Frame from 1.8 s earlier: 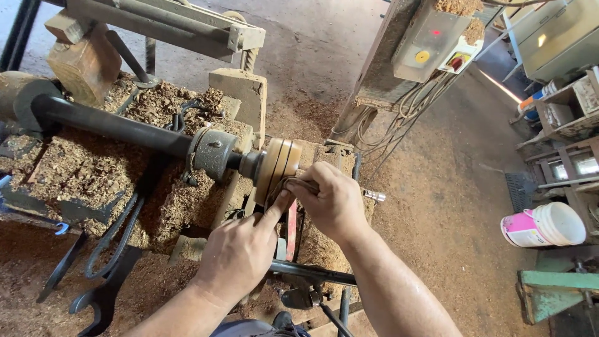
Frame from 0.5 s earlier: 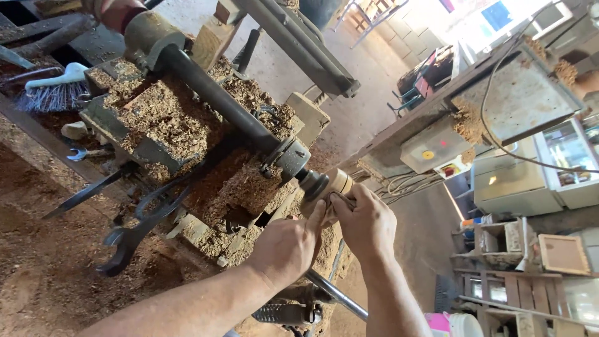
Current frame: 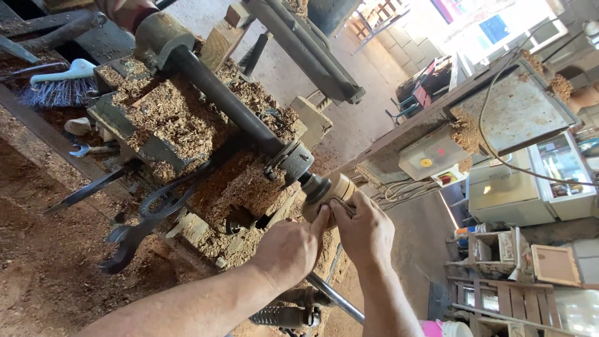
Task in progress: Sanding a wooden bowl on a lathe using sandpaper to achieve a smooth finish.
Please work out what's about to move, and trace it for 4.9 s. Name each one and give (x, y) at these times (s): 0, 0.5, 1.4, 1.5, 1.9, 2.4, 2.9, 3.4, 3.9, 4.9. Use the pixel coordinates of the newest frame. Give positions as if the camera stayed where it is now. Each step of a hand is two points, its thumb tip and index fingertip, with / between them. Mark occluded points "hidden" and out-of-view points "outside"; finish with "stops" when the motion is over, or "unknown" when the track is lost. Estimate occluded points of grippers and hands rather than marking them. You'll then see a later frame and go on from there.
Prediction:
folded strip of sandpaper: (335, 205) (334, 205) (334, 204) (334, 204) (340, 207) (345, 210) (354, 232) (344, 240) (345, 241) (352, 235)
left hand: (312, 234)/(327, 206) (311, 234)/(326, 205) (312, 236)/(326, 205) (311, 235)/(326, 205) (313, 235)/(332, 206) (318, 238)/(337, 219) (342, 247)/(356, 232) (343, 254)/(348, 244) stops
right hand: (337, 205)/(349, 218) (336, 204)/(349, 218) (337, 203)/(351, 219) (337, 204)/(350, 219) (342, 207)/(353, 221) (346, 211)/(357, 222) (355, 237)/(355, 234) (344, 241)/(340, 229) (347, 242)/(341, 230) (356, 234)/(351, 235)

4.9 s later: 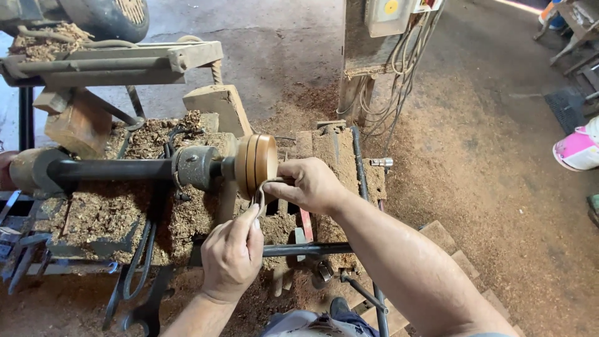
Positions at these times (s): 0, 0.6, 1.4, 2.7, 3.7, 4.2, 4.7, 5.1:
folded strip of sandpaper: (260, 194) (258, 196) (258, 197) (260, 192) (231, 183) (223, 185) (216, 187) (212, 190)
left hand: (256, 221)/(257, 206) (255, 221)/(254, 204) (256, 221)/(255, 204) (255, 223)/(253, 204) (233, 231)/(226, 194) (221, 234)/(221, 207) (226, 234)/(213, 197) (217, 234)/(203, 198)
right hand: (265, 189)/(272, 190) (262, 188)/(266, 191) (262, 188)/(269, 193) (265, 189)/(266, 186) (232, 183)/(256, 184) (224, 185)/(244, 191) (221, 186)/(242, 192) (219, 188)/(240, 189)

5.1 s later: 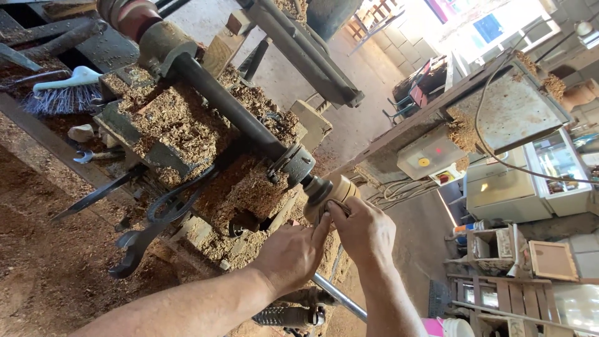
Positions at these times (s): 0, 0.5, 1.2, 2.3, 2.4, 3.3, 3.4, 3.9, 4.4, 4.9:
folded strip of sandpaper: (333, 205) (335, 206) (350, 215) (352, 226) (352, 227) (351, 229) (349, 229) (348, 237) (343, 243) (352, 233)
left hand: (320, 241)/(334, 209) (317, 241)/(335, 208) (328, 244)/(348, 218) (334, 250)/(348, 232) (333, 250)/(347, 233) (333, 252)/(345, 234) (332, 252)/(344, 234) (338, 255)/(353, 242) (343, 256)/(359, 246) (336, 253)/(352, 239)
right hand: (333, 206)/(342, 217) (334, 207)/(345, 219) (352, 216)/(363, 234) (358, 228)/(351, 223) (359, 229)/(351, 223) (359, 228)/(355, 241) (358, 228)/(354, 239) (352, 238)/(343, 234) (334, 240)/(331, 237) (359, 233)/(350, 232)

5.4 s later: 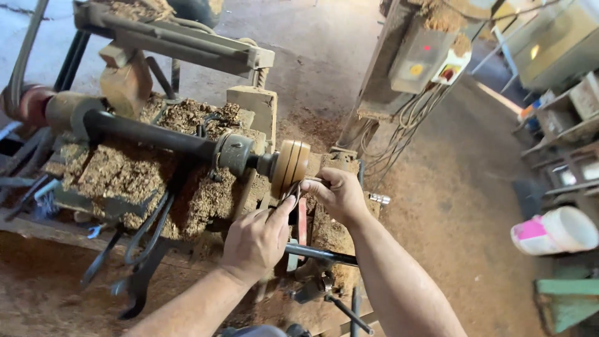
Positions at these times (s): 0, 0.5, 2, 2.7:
folded strip of sandpaper: (296, 191) (358, 247) (354, 265) (358, 284)
left hand: (288, 220)/(293, 198) (336, 285)/(354, 264) (373, 302)/(376, 301) (355, 314)/(364, 313)
right hand: (302, 186)/(325, 193) (369, 231)/(367, 230) (354, 267)/(361, 278) (370, 326)/outside

